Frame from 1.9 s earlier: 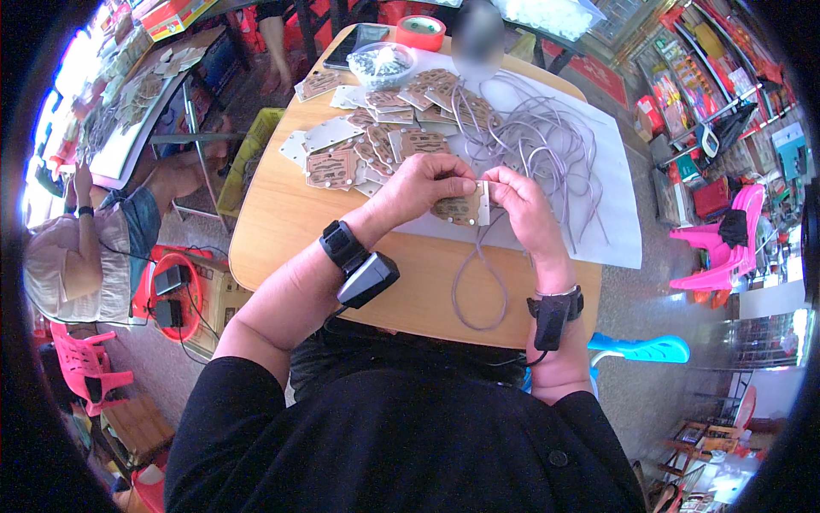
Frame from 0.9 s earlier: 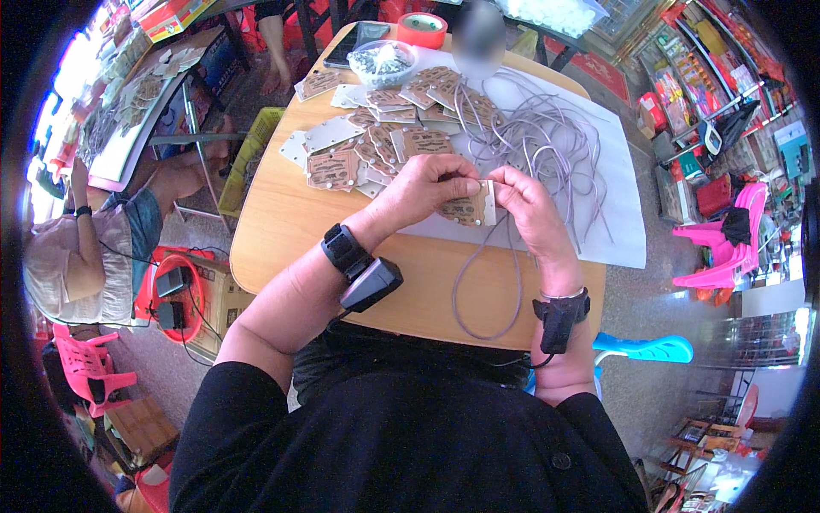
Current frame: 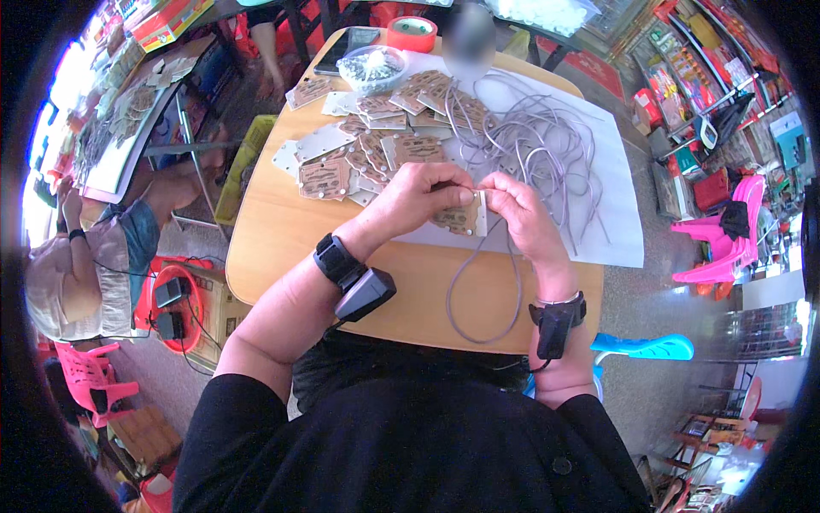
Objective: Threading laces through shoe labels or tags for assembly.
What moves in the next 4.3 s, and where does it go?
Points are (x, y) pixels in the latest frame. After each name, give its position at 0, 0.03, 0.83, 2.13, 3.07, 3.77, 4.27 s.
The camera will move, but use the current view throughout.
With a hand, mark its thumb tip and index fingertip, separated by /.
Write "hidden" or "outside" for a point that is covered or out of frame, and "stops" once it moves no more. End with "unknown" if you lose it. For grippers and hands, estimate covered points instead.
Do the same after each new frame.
brown and white shoe tags: (461, 217) (464, 214) (462, 269) (462, 199) (458, 205) (455, 203) (452, 230)
gray shoelace: (451, 292) (452, 292) (514, 293) (420, 286) (431, 290) (474, 308) (536, 274)
left hand: (469, 197)/(467, 193) (468, 194)/(467, 191) (479, 233)/(467, 225) (462, 175)/(465, 176) (465, 182)/(467, 186) (463, 179)/(466, 181) (462, 206)/(460, 207)
right hand: (489, 190)/(480, 194) (492, 186)/(482, 191) (534, 160)/(534, 168) (497, 176)/(487, 171) (485, 184)/(477, 180) (488, 180)/(476, 177) (590, 156)/(578, 152)

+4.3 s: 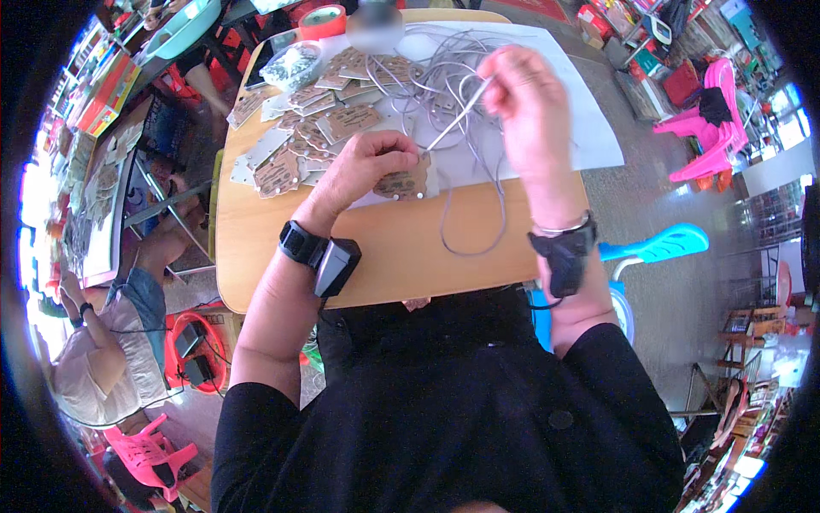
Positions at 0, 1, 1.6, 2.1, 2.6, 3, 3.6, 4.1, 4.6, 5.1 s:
brown and white shoe tags: (409, 181) (405, 251) (404, 253) (418, 186) (429, 164) (416, 130) (432, 141) (411, 125) (419, 139) (427, 157)
gray shoelace: (496, 192) (495, 178) (497, 172) (519, 110) (509, 152) (467, 145) (477, 160) (454, 139) (434, 178) (466, 142)
left hand: (409, 155)/(410, 157) (419, 243)/(420, 236) (420, 244)/(419, 238) (421, 179)/(423, 172) (423, 153)/(430, 137) (385, 109)/(407, 121) (415, 141)/(415, 138) (382, 129)/(402, 129) (387, 142)/(407, 133) (403, 155)/(423, 156)
right hand: (506, 58)/(494, 60) (508, 105)/(512, 106) (504, 107)/(505, 109) (596, 70)/(596, 70) (536, 35)/(521, 43) (436, 116)/(439, 113) (438, 128)/(436, 138) (470, 93)/(452, 98) (543, 163)/(513, 158) (475, 88)/(469, 80)

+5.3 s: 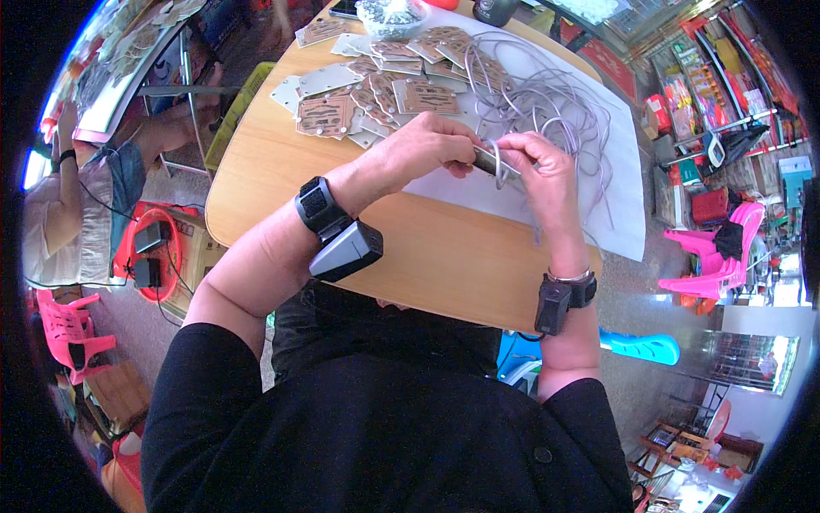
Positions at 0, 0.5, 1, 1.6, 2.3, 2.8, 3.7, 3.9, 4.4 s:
brown and white shoe tags: (491, 162) (486, 192) (476, 181) (485, 167) (488, 180) (486, 178) (489, 174) (490, 178) (487, 168)
gray shoelace: (500, 172) (487, 184) (478, 197) (516, 193) (519, 211) (517, 213) (509, 198) (521, 207) (496, 185)
left hand: (473, 150)/(481, 160) (475, 169)/(474, 177) (471, 155)/(471, 170) (468, 150)/(474, 155) (476, 153)/(478, 171) (473, 155)/(480, 161) (472, 152)/(476, 159) (471, 147)/(479, 155) (468, 154)/(477, 155)
right hand: (504, 153)/(500, 144) (527, 148)/(519, 153) (494, 181)/(495, 178) (503, 156)/(497, 153) (499, 162)/(493, 159) (499, 161)/(489, 158) (496, 158)/(490, 159) (499, 159)/(492, 158) (502, 155)/(498, 154)

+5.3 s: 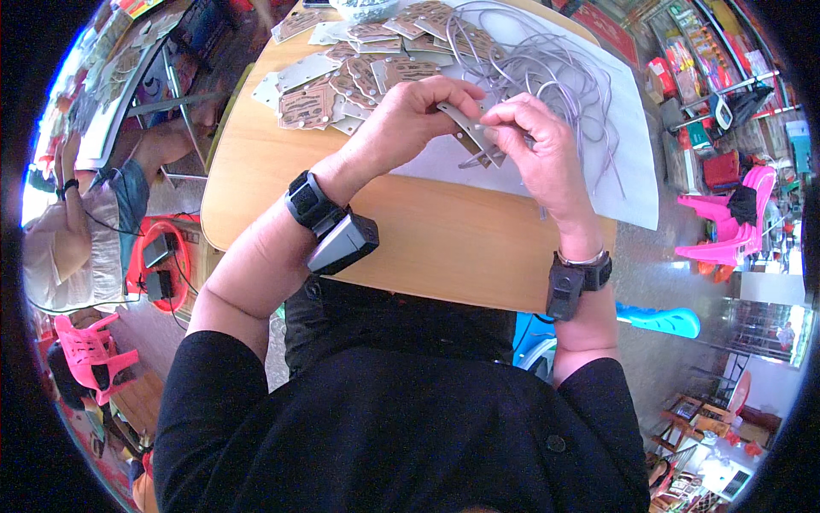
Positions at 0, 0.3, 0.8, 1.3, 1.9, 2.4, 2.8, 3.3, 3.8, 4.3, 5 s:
brown and white shoe tags: (470, 133) (473, 131) (477, 147) (482, 151) stops
left hand: (454, 129)/(475, 114) (454, 127)/(475, 110) (465, 127)/(471, 119) stops

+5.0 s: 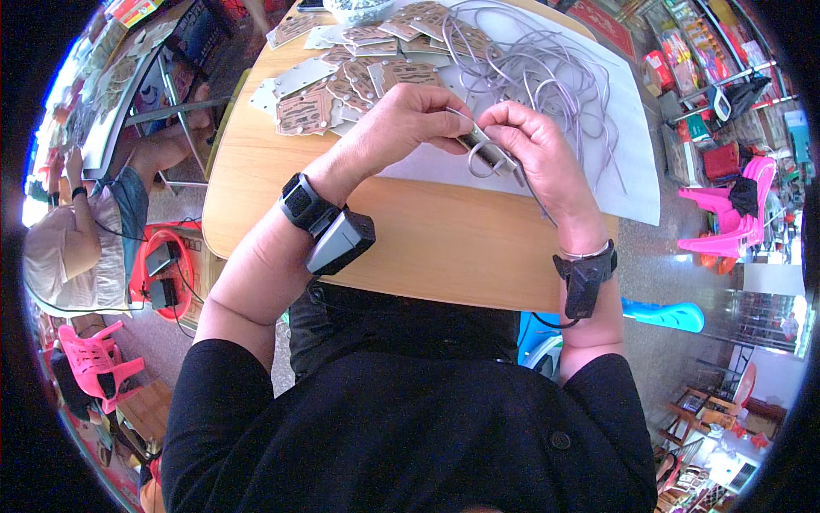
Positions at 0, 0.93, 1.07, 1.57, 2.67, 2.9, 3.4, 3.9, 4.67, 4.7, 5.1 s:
gray shoelace: (480, 163) (479, 164) (478, 162) (479, 162) (476, 165) (477, 161) (483, 160) (472, 126) (490, 55) (492, 52) (530, 136)
right hand: (490, 127)/(480, 130) (485, 135)/(479, 137) (488, 131)/(480, 129) (489, 128)/(484, 127) (488, 131)/(482, 133) (493, 123)/(480, 123) (490, 129)/(483, 105) (480, 126)/(479, 119) outside outside (530, 139)/(520, 169)

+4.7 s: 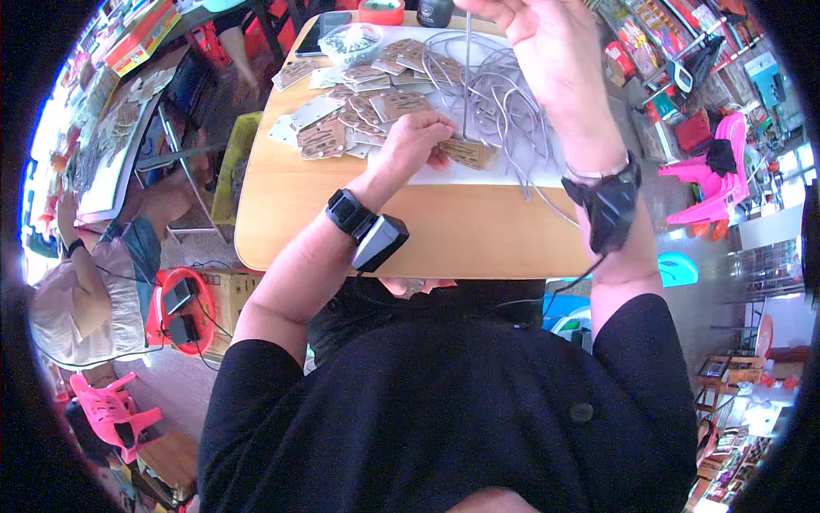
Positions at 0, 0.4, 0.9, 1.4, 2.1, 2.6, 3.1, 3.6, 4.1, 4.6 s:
brown and white shoe tags: (468, 153) (470, 146) (475, 178) (472, 163) (471, 142) (472, 133) (474, 132) (473, 132) (465, 138) (464, 142)
gray shoelace: (468, 77) (504, 137) (526, 143) (565, 150) (475, 145) (482, 138) (477, 142) (476, 137) stops
left hand: (447, 132)/(454, 136) (444, 129)/(452, 139) (454, 164)/(458, 170) (450, 149)/(457, 158) (450, 137)/(462, 143) (454, 134)/(476, 148) stops
right hand: outside (505, 138)/(502, 165) (550, 119)/(540, 121) (618, 124)/(616, 106) (484, 153)/(491, 156) (482, 147)/(486, 150) (479, 145)/(487, 151) (478, 144)/(487, 148) (476, 141)/(483, 140) (481, 138)/(485, 134)

